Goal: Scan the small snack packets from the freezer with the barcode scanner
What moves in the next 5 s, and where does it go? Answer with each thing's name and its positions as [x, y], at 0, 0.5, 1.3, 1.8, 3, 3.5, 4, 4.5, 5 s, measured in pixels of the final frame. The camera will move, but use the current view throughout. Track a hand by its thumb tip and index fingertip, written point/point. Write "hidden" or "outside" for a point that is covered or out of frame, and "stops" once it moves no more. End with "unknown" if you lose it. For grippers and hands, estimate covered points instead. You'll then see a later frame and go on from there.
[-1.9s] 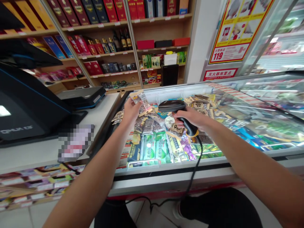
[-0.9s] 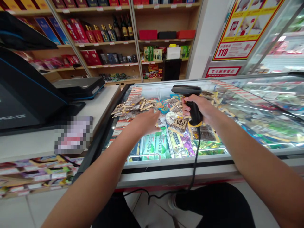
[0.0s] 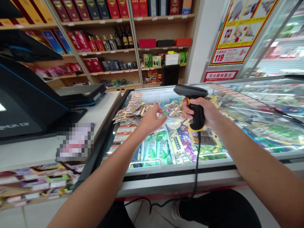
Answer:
black and yellow barcode scanner: [195, 104] [193, 107] [186, 115] [201, 100] [194, 121] [195, 116] [202, 100] [199, 111] [194, 116]
small tan snack packet: [163, 115] [164, 131] [146, 102] hidden hidden hidden hidden hidden hidden
left hand: [164, 118]/[163, 116] [163, 137]/[168, 129] [148, 100]/[146, 96] [158, 137]/[159, 129] [142, 128]/[152, 121] [141, 130]/[152, 123] [191, 127]/[186, 113] [171, 123]/[167, 116] [170, 123]/[165, 117]
right hand: [187, 102]/[187, 106] [186, 107]/[185, 110] [177, 119]/[185, 123] [193, 95]/[195, 99] [189, 132]/[193, 129] [188, 125]/[195, 123] [190, 100]/[195, 101] [187, 110]/[195, 115] [183, 117]/[192, 123]

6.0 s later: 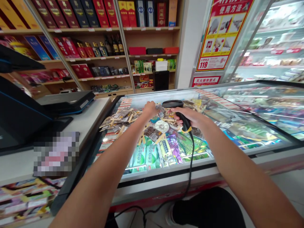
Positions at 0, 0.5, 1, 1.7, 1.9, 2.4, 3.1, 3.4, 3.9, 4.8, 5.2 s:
black and yellow barcode scanner: [179, 111] [168, 116] [176, 109] [183, 104] [183, 104] [169, 122] [173, 114] [188, 102] [188, 103] [174, 118] [177, 112]
small tan snack packet: [159, 111] [143, 112] [140, 126] hidden hidden hidden hidden hidden hidden hidden hidden
small tan snack packet: hidden hidden hidden [169, 117] [167, 117] [139, 115] [134, 120] hidden hidden hidden hidden
small tan snack packet: hidden hidden hidden hidden hidden hidden hidden [174, 122] [176, 121] [135, 113] [135, 114]
left hand: [160, 111]/[155, 107] [144, 115]/[139, 108] [140, 122]/[139, 112] [166, 119]/[170, 117] [163, 118]/[165, 119] [131, 111]/[132, 110] [127, 114]/[129, 113] [138, 118]/[135, 115] [177, 127]/[173, 123] [130, 108]/[132, 111] [130, 109]/[136, 107]
right hand: [169, 111]/[171, 113] [162, 125]/[169, 125] [168, 111]/[173, 114] [177, 103]/[177, 108] [177, 103]/[176, 108] [164, 132]/[171, 129] [165, 122]/[172, 120] [181, 97]/[183, 102] [181, 98]/[182, 102] [167, 124]/[177, 127] [168, 117]/[175, 119]

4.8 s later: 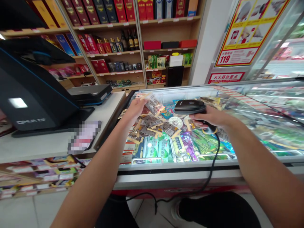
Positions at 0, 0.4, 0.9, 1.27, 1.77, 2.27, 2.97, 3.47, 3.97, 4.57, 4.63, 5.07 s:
black and yellow barcode scanner: [195, 112] [199, 106] [202, 103] [209, 102] [207, 107] [187, 121] [200, 103] [224, 88] [242, 94] [237, 89] [234, 91] [208, 105]
small tan snack packet: hidden hidden hidden [196, 121] [174, 110] [164, 113] [151, 117] hidden hidden hidden hidden hidden
small tan snack packet: hidden hidden hidden hidden hidden hidden hidden hidden [207, 107] [195, 101] [189, 99] [164, 97]
left hand: [148, 100]/[150, 103] [149, 102]/[153, 99] [167, 120]/[166, 113] [196, 132]/[198, 119] [170, 110]/[168, 114] unknown
right hand: [188, 119]/[197, 122] [189, 111]/[195, 114] [191, 105]/[195, 106] [198, 99]/[201, 101] [202, 114]/[201, 115] [184, 133]/[179, 125] [190, 106]/[194, 107] [228, 78]/[219, 84] [248, 85]/[241, 89] [238, 84]/[229, 89] [234, 86]/[226, 91] [205, 102]/[202, 110]

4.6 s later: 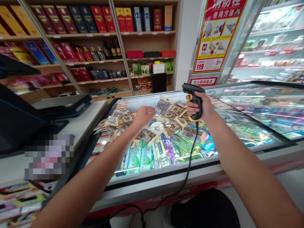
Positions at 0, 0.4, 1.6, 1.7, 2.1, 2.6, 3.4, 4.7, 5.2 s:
black and yellow barcode scanner: [195, 99] [172, 113] [175, 108] [177, 107] [178, 107] [175, 114] [169, 118] [189, 102] [174, 115]
small tan snack packet: [163, 106] [139, 107] hidden hidden hidden hidden hidden hidden hidden
small tan snack packet: hidden [166, 131] [166, 131] [166, 131] [165, 132] [140, 121] [139, 117] hidden hidden
small tan snack packet: hidden hidden hidden hidden hidden hidden hidden [170, 115] [145, 109]
left hand: [154, 111]/[157, 112] [134, 115]/[137, 112] [132, 121]/[133, 116] [151, 128]/[152, 122] [166, 138]/[164, 135] [145, 126]/[147, 119] [143, 123]/[146, 113] [164, 120]/[167, 120] [142, 111]/[141, 112]
right hand: [194, 94]/[190, 99] [168, 111]/[169, 118] [171, 103]/[171, 108] [172, 101]/[173, 106] [173, 100]/[175, 105] [172, 111]/[174, 117] [164, 119]/[168, 125] [184, 95]/[186, 100] [167, 115]/[169, 119]

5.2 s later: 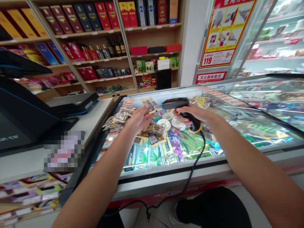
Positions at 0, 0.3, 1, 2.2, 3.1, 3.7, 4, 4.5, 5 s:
black and yellow barcode scanner: [183, 111] [181, 112] [181, 111] [195, 100] [183, 113] [180, 111] [179, 114] [181, 116] [183, 109]
small tan snack packet: hidden hidden hidden [180, 110] [158, 110] hidden hidden hidden hidden
left hand: [149, 108]/[148, 108] [148, 109]/[147, 108] [147, 108]/[148, 106] [181, 120]/[173, 110] [159, 117]/[153, 110] [151, 119]/[147, 111] [173, 134]/[174, 127] [166, 130]/[163, 127] [158, 115]/[161, 111]
right hand: [176, 111]/[177, 115] [173, 114]/[176, 119] [174, 113]/[177, 117] [189, 95]/[190, 99] [175, 116]/[182, 119] [173, 105]/[174, 113] [172, 108]/[174, 115] [173, 111]/[173, 113] [179, 103]/[171, 107]

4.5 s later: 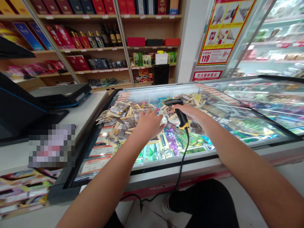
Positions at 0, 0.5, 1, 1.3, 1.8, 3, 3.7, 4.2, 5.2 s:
black and yellow barcode scanner: [179, 111] [182, 104] [175, 109] [176, 109] [193, 97] [204, 91] [182, 107] [184, 104] [190, 108]
small tan snack packet: hidden [161, 104] [140, 93] [138, 93] hidden hidden hidden hidden hidden
small tan snack packet: hidden hidden hidden hidden hidden [188, 125] [142, 91] [156, 92] hidden
left hand: [163, 125]/[160, 122] [155, 110]/[159, 105] [146, 98]/[147, 97] [144, 96]/[145, 95] [157, 120]/[155, 116] [181, 136]/[178, 125] [144, 99]/[144, 92] [149, 102]/[154, 95] [170, 123]/[170, 119]
right hand: [170, 106]/[171, 108] [178, 97]/[169, 101] [169, 113]/[173, 115] [170, 112]/[174, 115] [188, 93]/[187, 99] [204, 82]/[198, 92] [175, 105]/[177, 110] [178, 100]/[178, 106] [182, 106]/[186, 110]

